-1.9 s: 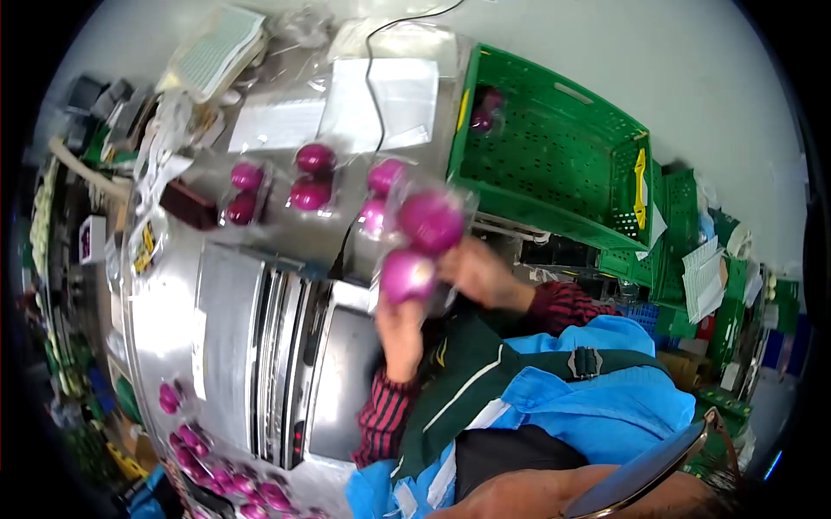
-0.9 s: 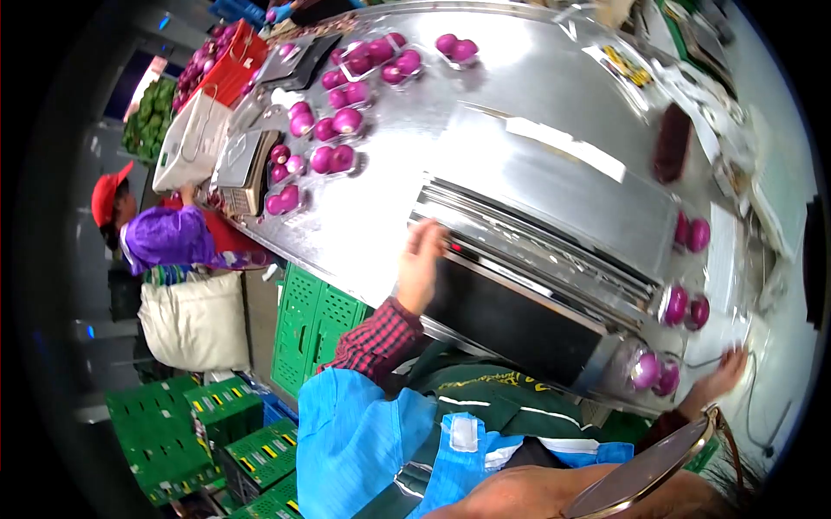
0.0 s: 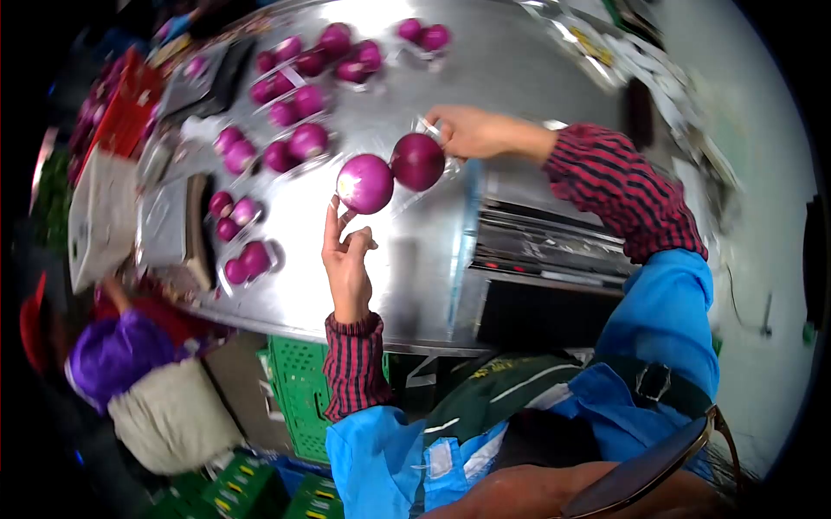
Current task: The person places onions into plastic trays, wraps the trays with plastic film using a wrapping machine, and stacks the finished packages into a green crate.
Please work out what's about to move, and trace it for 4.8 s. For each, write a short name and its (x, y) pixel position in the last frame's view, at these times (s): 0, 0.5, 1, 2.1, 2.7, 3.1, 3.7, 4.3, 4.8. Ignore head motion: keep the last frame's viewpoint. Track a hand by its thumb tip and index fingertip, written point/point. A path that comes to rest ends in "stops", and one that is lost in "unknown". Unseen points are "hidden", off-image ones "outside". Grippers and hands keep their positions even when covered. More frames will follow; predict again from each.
clear tray of two red onions: (391, 173) (625, 200) (625, 200) (599, 313) (566, 364) (576, 388) (641, 380) (680, 405) (676, 406)
clear plastic wrapping film: (545, 240) (545, 240) (580, 277) (576, 287) (559, 359) (569, 243) stops
left hand: (369, 235)/(339, 201) (581, 226)/(571, 200) (578, 305)/(568, 282) (574, 295)/(571, 307) (511, 357)/(512, 368) (559, 375)/(563, 362) (651, 370)/(642, 356) (656, 366)/(652, 357) (641, 326)/(635, 314)
right hand: (449, 154)/(432, 134) (669, 245)/(672, 234) (692, 287)/(687, 281) (641, 309)/(623, 308) (629, 354)/(622, 360) (595, 381)/(579, 375) (672, 371)/(660, 362) (666, 421)/(663, 412) (678, 411)/(682, 416)

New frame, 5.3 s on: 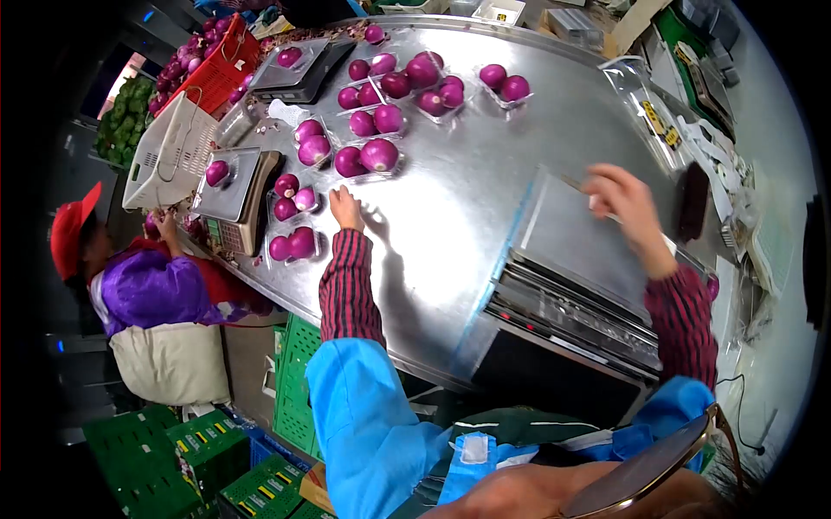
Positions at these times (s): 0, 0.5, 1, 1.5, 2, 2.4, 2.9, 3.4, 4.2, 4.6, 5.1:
clear tray of two red onions: (365, 158) (394, 182) (625, 253) (653, 293) (653, 293) (653, 305) (596, 394) (568, 418) (563, 469) (607, 462) (645, 511)
clear plastic wrapping film: (578, 305) (578, 305) (578, 305) (584, 306) (658, 286) (618, 283) (582, 365) (558, 404) (608, 336) stops
left hand: (346, 188)/(345, 187) (370, 212)/(362, 193) (580, 271)/(581, 231) (562, 308)/(558, 289) (669, 282)/(666, 303) (638, 267)/(636, 266) (575, 359)/(569, 370) (502, 399)/(503, 413) (555, 446)/(560, 429) (579, 420)/(582, 418) (649, 474)/(650, 460)
right hand: (606, 186)/(595, 178) (397, 154)/(409, 162) (662, 267)/(661, 257) (660, 352)/(664, 353) (770, 340)/(768, 315) (687, 300)/(674, 290) (641, 390)/(615, 399) (629, 423)/(617, 428) (589, 452)/(560, 440) (646, 474)/(632, 436) outside/(652, 516)

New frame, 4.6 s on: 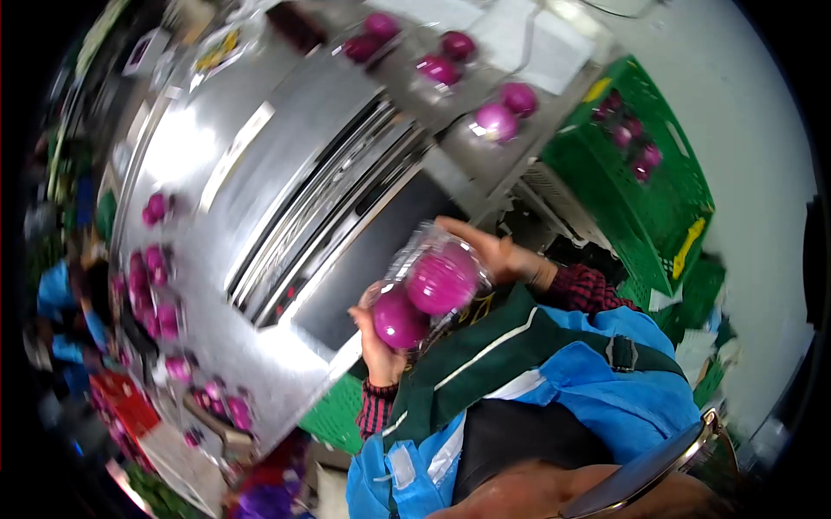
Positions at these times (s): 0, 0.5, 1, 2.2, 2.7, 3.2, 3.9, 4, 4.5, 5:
clear tray of two red onions: (423, 295) (672, 172) (658, 188) hidden hidden hidden (673, 192) stops
clear tray of two red onions: (139, 291) (139, 291) (139, 291) (139, 291) (142, 295) (215, 205) (218, 199) (218, 199) (271, 182) (366, 292)
clear plastic wrapping film: (331, 208) (331, 208) (331, 208) (331, 208) (331, 208) (331, 208) (329, 244) (291, 244) (262, 176) (343, 265)
left hand: (351, 307)/(379, 284) (555, 191)/(545, 176) (504, 219)/(494, 218) (152, 332)/(152, 334) (151, 325)/(142, 321) (217, 253)/(199, 227) (263, 342)/(261, 322) (212, 364)/(226, 348) (197, 206)/(218, 199) (297, 309)/(326, 301)
right hand: (498, 232)/(435, 226) (689, 180)/(673, 170) (663, 197)/(665, 191) (134, 276)/(134, 271) (137, 264)/(134, 263) (265, 155)/(256, 141) (357, 145)/(342, 155) (316, 98)/(286, 116) (251, 129)/(251, 133) (359, 238)/(375, 251)

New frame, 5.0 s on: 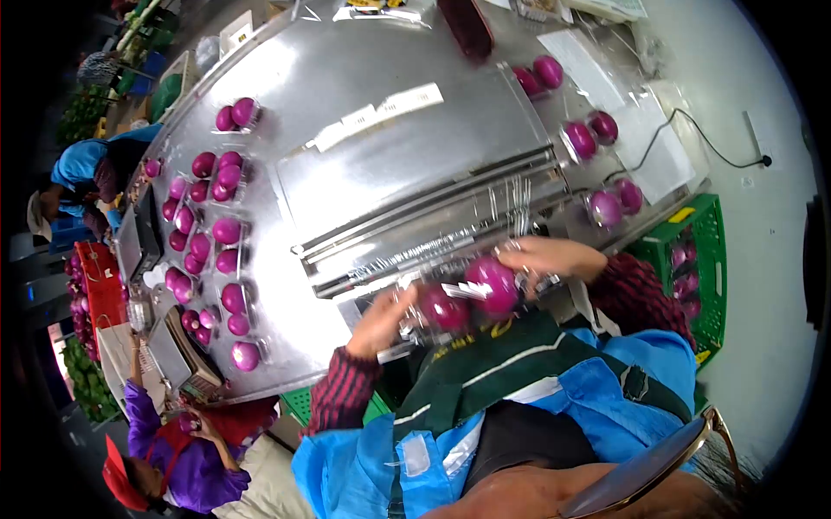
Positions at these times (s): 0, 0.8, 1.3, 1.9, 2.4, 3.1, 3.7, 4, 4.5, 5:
clear tray of two red onions: (467, 296) (478, 330) (510, 363) (590, 283) (694, 339) hidden hidden hidden hidden hidden
clear tray of two red onions: (235, 310) (235, 310) (235, 310) (235, 310) (235, 310) (235, 310) (235, 310) (230, 310) (228, 307) (392, 155)
clear plastic wrapping film: (457, 266) (481, 321) (444, 212) stops
left hand: (409, 286)/(426, 288) (430, 344)/(439, 351) (493, 355)/(496, 338) (540, 276)/(547, 262) (634, 305)/(625, 291) (592, 300)/(583, 288) (256, 354)/(261, 347) (239, 341)/(240, 340) (242, 359)/(221, 352) (343, 219)/(327, 183)
right hand: (502, 255)/(494, 267) (525, 306)/(524, 315) (517, 345)/(510, 346) (629, 293)/(610, 264) (715, 348)/(708, 344) (713, 288)/(715, 285) (230, 305)/(234, 303) (231, 295)/(239, 292) (231, 279)/(216, 266) (465, 160)/(457, 132)

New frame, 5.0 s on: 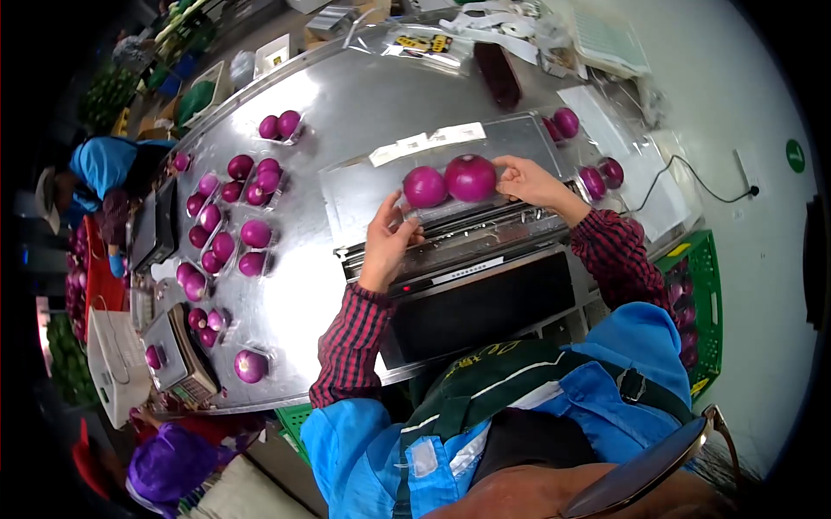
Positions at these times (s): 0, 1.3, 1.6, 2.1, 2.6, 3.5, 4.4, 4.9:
clear tray of two red onions: (449, 182) (467, 170) (467, 170) (481, 194) (508, 300) (523, 350) (644, 283) (668, 300)
clear plastic wrapping film: (474, 234) (473, 238) (431, 122) (458, 210) (487, 301) (459, 237) stops
left hand: (415, 222)/(401, 195) (404, 269)/(409, 258) (358, 128)/(356, 117) (427, 209)/(426, 202) (458, 310)/(468, 314) (503, 363)/(505, 352) (610, 270)/(614, 275) (625, 298)/(618, 291)
right hand: (503, 189)/(496, 170) (568, 188)/(552, 184) (540, 76)/(521, 63) (514, 176)/(496, 173) (539, 279)/(532, 293) (531, 342)/(528, 350) (660, 288)/(644, 272) (676, 295)/(668, 288)

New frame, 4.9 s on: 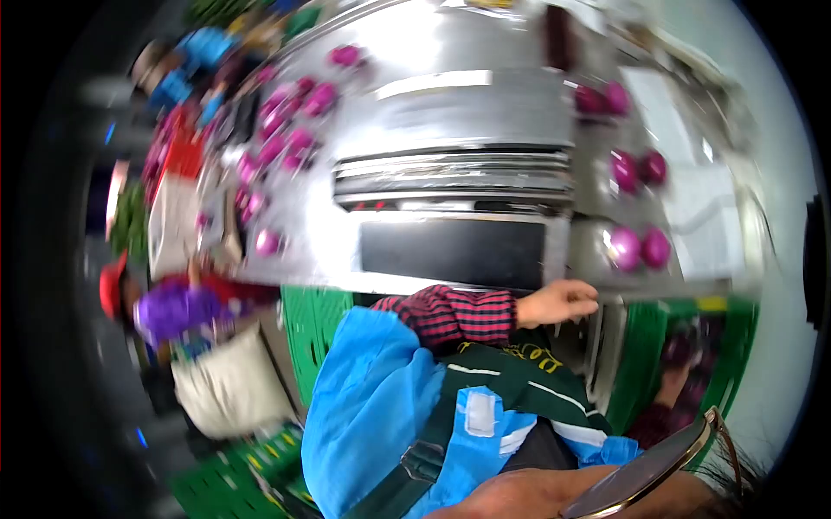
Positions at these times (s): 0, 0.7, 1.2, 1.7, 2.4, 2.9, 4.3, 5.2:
clear tray with one large red onion: (267, 241) (263, 244) (274, 241) (331, 140) (416, 112) (416, 112) (418, 264) (429, 337)
clear plastic wrapping film: (454, 179) (454, 179) (454, 179) (454, 179) (452, 183) (419, 165) (434, 262) (453, 186)
left hand: (593, 306)/(596, 298) (245, 245)/(236, 249) (265, 241)/(268, 237) (324, 149)/(315, 134) (370, 179)/(356, 171) (293, 177)/(304, 174) (371, 266)/(382, 280) (411, 295)/(416, 278)
right hand: (690, 354)/(687, 340) (431, 189)/(433, 175) (285, 236)/(293, 229) (365, 110)/(369, 103) (508, 166)/(527, 167) (512, 100)/(490, 88) (502, 257)/(495, 268) (446, 309)/(435, 314)

